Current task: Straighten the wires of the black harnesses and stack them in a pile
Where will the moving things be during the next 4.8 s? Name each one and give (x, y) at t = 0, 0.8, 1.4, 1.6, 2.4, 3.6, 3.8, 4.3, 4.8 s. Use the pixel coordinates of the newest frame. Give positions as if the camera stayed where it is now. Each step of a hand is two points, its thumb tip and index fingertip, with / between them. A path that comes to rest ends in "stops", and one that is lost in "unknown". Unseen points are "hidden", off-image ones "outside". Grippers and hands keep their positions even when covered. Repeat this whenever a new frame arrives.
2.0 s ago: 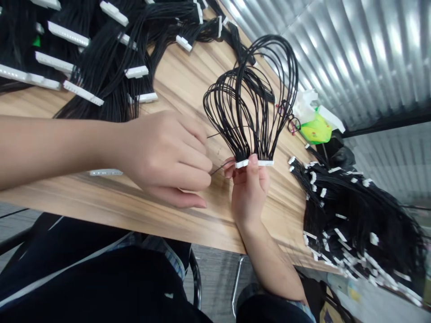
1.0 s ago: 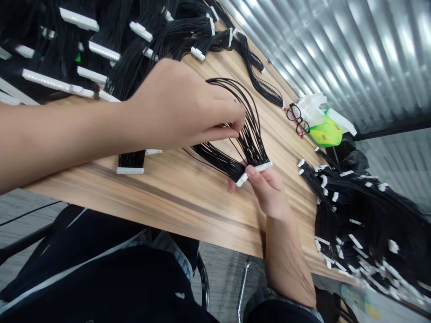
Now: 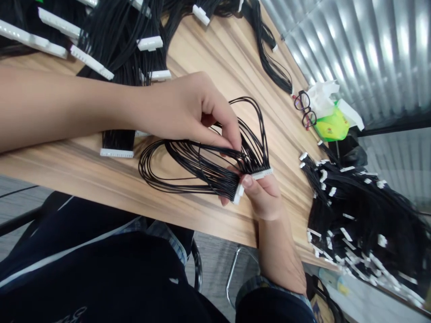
black wire harness with white connectors: (212, 157) (266, 106) (259, 109) (255, 110) (262, 114) (273, 99) (271, 101) (258, 106) (257, 110)
left hand: (230, 145)/(233, 151) (269, 124)/(247, 109) (235, 132)/(226, 148) (241, 139)/(222, 148) (254, 137)/(231, 142) (207, 81)/(204, 82) (220, 82)/(214, 83) (224, 97)/(227, 105) (239, 90)/(219, 94)
right hand: (238, 176)/(224, 196) (269, 141)/(252, 155) (254, 153)/(240, 153) (254, 151)/(240, 154) (258, 148)/(241, 160) (268, 155)/(255, 150) (268, 154)/(252, 152) (267, 144)/(250, 160) (262, 140)/(248, 160)

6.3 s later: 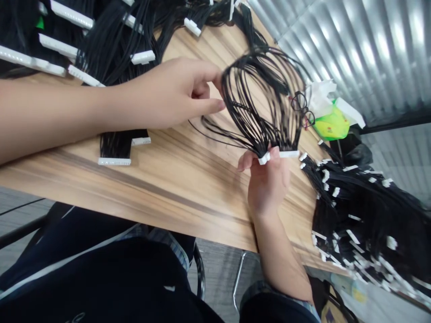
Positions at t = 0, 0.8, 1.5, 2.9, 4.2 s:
black wire harness with white connectors: (259, 108) (262, 112) (258, 109) (267, 107) (183, 138)
left hand: (225, 107)/(222, 102) (237, 149)/(233, 155) (236, 148)/(225, 155) (222, 116)/(223, 119) (239, 171)/(215, 173)
right hand: (276, 143)/(255, 158) (258, 159)/(249, 150) (256, 162)/(240, 154) (270, 153)/(258, 156) (239, 180)/(210, 191)

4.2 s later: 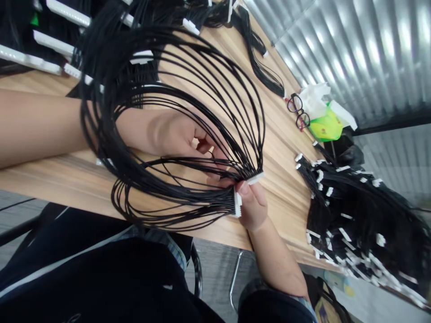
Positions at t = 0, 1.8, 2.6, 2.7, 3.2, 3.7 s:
black wire harness with white connectors: (182, 139) (233, 100) (264, 115) (265, 112) (268, 107) (243, 121)
left hand: (237, 172)/(213, 173) (238, 91)/(263, 134) (239, 165)/(225, 163) (238, 163)/(232, 161) (230, 163)/(232, 162) (229, 163)/(205, 158)
right hand: (236, 180)/(208, 191) (226, 162)/(200, 170) (253, 166)/(240, 184) (251, 170)/(237, 186) (248, 175)/(231, 190) (233, 170)/(221, 185)

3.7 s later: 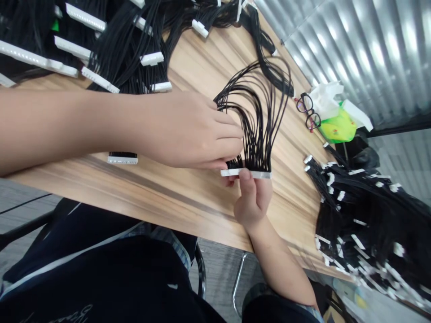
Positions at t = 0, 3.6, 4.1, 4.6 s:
black wire harness with white connectors: (253, 121) (271, 118) (268, 117) (251, 119)
left hand: (237, 164)/(212, 158) (230, 153)/(238, 161) (230, 162)/(234, 165) (228, 163)/(220, 166)
right hand: (241, 171)/(228, 186) (259, 171)/(242, 186) (251, 177)/(235, 184) (240, 174)/(232, 184)

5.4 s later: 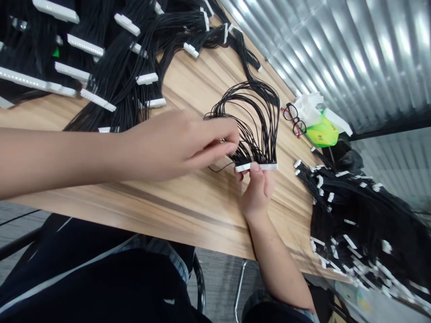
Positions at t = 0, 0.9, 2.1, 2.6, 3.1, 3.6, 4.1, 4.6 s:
black wire harness with white connectors: (248, 126) (218, 158) (211, 175) (202, 183) (260, 131) (252, 130) (252, 128) (257, 127)
left hand: (228, 147)/(223, 154) (228, 151)/(218, 149) (235, 169)/(230, 171) (232, 180)/(223, 184) (226, 160)/(225, 162) (232, 171)/(230, 173) (239, 171)/(197, 162) (261, 126)/(210, 138)
right hand: (253, 161)/(241, 176) (233, 183)/(223, 200) (233, 207)/(231, 221) unknown

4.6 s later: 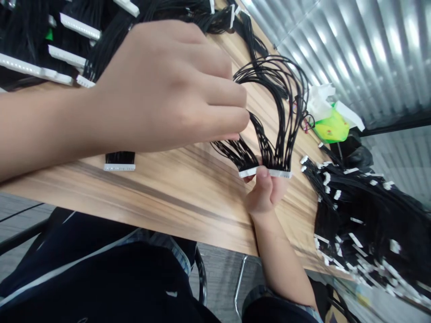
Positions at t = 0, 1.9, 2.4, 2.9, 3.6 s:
black wire harness with white connectors: (266, 118) (213, 169) (252, 123) (247, 124) (248, 122)
left hand: (274, 114)/(214, 130) (234, 150)/(238, 154) (227, 173)/(221, 176) (234, 177)/(221, 173) (234, 169)/(204, 165)

